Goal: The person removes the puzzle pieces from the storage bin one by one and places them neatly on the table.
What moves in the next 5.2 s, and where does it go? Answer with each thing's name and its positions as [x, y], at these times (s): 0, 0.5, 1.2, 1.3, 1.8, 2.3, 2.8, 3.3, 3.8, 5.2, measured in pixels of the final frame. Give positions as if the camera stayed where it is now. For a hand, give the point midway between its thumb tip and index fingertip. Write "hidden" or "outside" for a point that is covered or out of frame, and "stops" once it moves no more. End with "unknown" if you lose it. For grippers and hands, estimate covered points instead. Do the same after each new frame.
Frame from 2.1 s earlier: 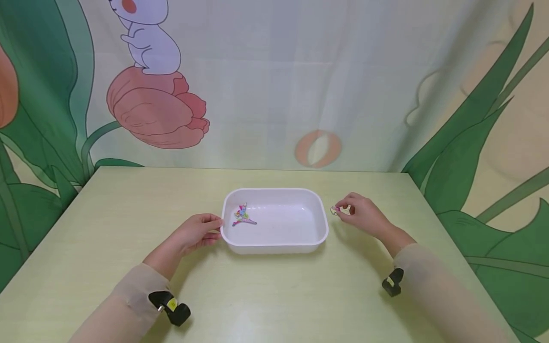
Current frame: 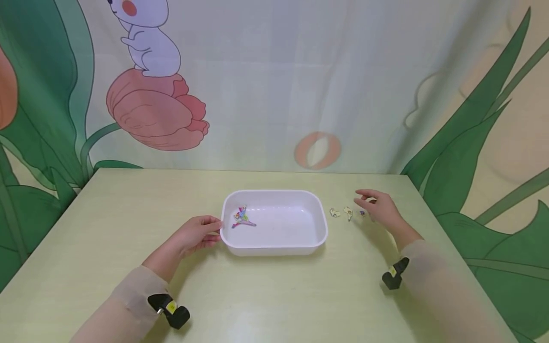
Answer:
long curved purple puzzle piece: [244, 223] [244, 223] [244, 223] [244, 222] [242, 226] [240, 229] [241, 229] [243, 228] [261, 219] [326, 212]
right hand: [349, 194] [303, 197] [259, 222] [257, 224] [249, 224] [244, 229] [243, 229] [246, 229] [262, 219] [320, 215]

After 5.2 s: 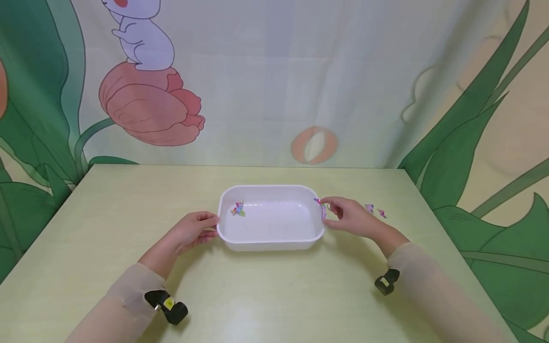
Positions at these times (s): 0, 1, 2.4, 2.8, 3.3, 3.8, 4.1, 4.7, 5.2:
long curved purple puzzle piece: [323, 208] [337, 223] stops
green puzzle piece: [242, 212] [242, 212] [242, 212] [242, 212] [243, 214] [248, 216] [251, 216] [248, 222] [248, 222]
right hand: [317, 210] [331, 222] [252, 206] [246, 212] [245, 216] [247, 214] [249, 216] [254, 218] [254, 219]

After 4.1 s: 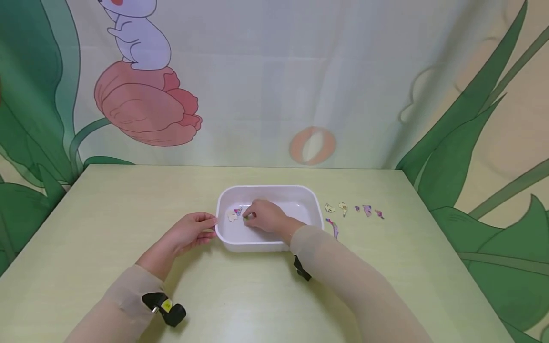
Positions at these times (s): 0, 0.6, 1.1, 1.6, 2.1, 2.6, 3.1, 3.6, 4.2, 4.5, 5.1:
green puzzle piece: [248, 217] [245, 223] [245, 223] [242, 221] [251, 218] [275, 212] [301, 210] [323, 212] [345, 220] [348, 224] [346, 227]
right hand: [246, 217] [252, 219] [251, 220] [249, 218] [257, 215] [279, 212] [304, 210] [323, 212] [343, 219] [345, 221] [341, 218]

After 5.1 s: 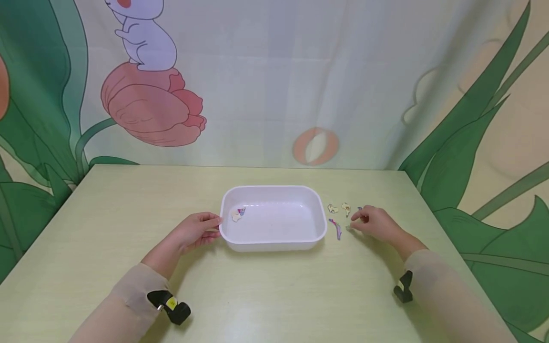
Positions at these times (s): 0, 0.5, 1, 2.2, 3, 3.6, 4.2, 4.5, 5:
purple and blue triangular puzzle piece: [241, 211] [241, 211] [241, 211] [242, 213] [245, 225] [246, 224] [261, 220] [272, 216] [291, 213]
right hand: [344, 219] [320, 204] [275, 205] [246, 217] [250, 223] [249, 223] [265, 218] [274, 215] [292, 213]

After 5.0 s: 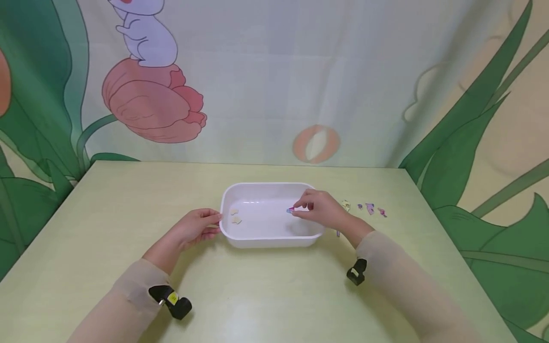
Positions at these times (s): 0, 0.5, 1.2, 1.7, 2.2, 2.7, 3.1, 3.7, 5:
purple and blue triangular puzzle piece: [291, 210] [316, 210] [351, 219] [361, 224] stops
blue and pink puzzle piece with cream back: [236, 220] [236, 220] [236, 220] [236, 220] [236, 220] [236, 220] [236, 220] [243, 223] [254, 211]
right hand: [292, 210] [315, 211] [347, 217] [356, 223] [346, 209] [295, 198] [252, 210] [245, 222] [259, 207]

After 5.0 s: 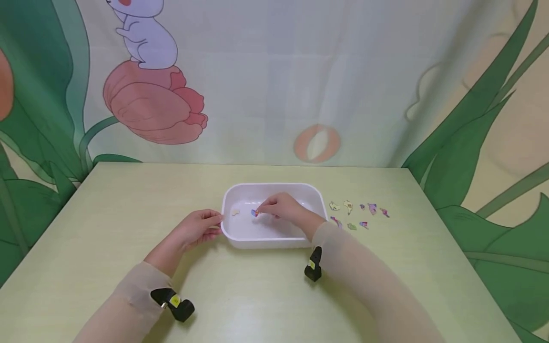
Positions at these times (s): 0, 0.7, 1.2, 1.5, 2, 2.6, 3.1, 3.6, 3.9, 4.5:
blue and pink puzzle piece with cream back: [255, 212] [286, 203] [313, 202] [327, 207] [346, 212] [365, 215] [373, 218] [374, 224] [375, 225] hidden
right hand: [260, 208] [289, 199] [312, 200] [326, 206] [345, 209] [364, 212] [372, 217] [373, 221] [369, 215] [310, 193]

